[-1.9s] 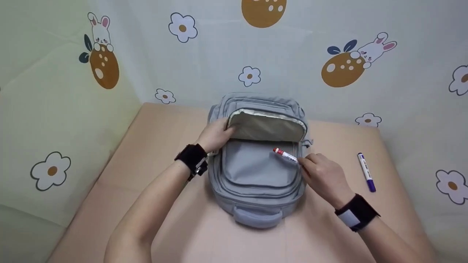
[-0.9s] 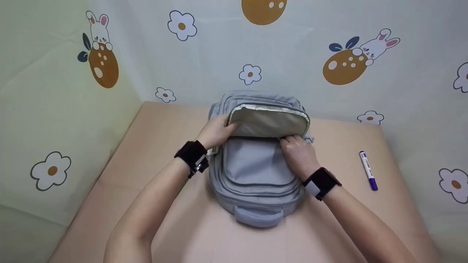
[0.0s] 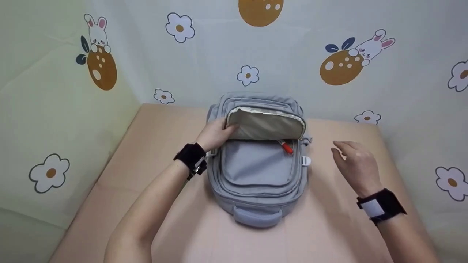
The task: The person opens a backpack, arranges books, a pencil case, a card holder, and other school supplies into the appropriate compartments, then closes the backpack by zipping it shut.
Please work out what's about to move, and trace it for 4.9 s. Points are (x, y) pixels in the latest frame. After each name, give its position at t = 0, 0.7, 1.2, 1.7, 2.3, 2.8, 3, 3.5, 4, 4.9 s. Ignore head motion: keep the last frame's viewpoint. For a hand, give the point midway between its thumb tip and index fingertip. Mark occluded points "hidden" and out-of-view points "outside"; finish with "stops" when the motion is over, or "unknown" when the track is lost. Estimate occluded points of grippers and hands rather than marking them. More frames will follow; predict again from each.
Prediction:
white marker with purple cap: (365, 169) (365, 168) (367, 168) (356, 153) (299, 150) (275, 152) (275, 149) (269, 145) (264, 141) (267, 146)
right hand: (332, 149) (366, 179) (366, 182) (357, 167) (311, 158) (285, 157) (281, 156) (273, 153) (265, 147) (302, 128)

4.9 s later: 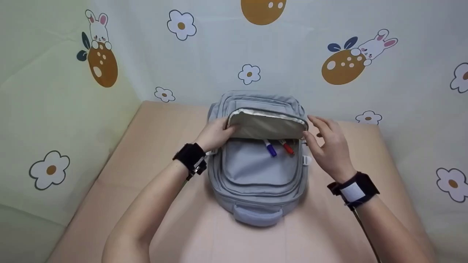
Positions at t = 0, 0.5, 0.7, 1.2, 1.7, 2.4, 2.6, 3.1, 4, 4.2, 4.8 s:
left hand: (235, 128) (235, 132) (237, 139) (243, 156) (240, 168) (232, 180) (230, 183) (232, 182) (217, 146) stops
right hand: (304, 127) (302, 137) (303, 142) (302, 152) (297, 167) (291, 178) (290, 180) (285, 178) (244, 171) stops

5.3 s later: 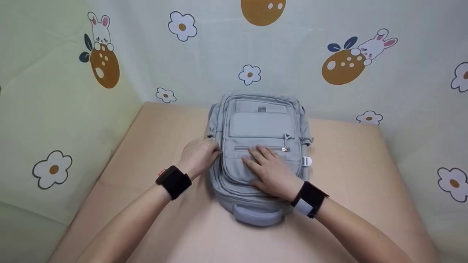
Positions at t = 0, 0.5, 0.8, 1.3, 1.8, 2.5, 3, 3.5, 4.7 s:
left hand: (217, 154) (215, 155) (215, 155) (215, 158) (214, 171) (215, 176) (216, 176) (215, 178) (229, 188)
right hand: (244, 172) (247, 174) (254, 180) (261, 183) (261, 184) (269, 184) (286, 182) (286, 181) (292, 179)

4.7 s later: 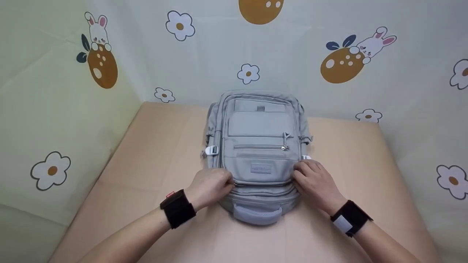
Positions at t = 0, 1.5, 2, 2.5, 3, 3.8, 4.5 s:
left hand: (228, 188) (253, 193) (260, 198) (238, 182) (238, 181) (260, 187) (269, 181)
right hand: (292, 178) (290, 178) (260, 192) (262, 190) (276, 191) (291, 189) (291, 188)

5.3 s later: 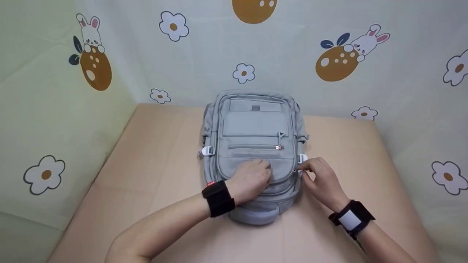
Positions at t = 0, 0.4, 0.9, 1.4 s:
left hand: (265, 183) (272, 178) (283, 174) (279, 176)
right hand: (300, 172) (299, 173) (300, 172) (302, 155)

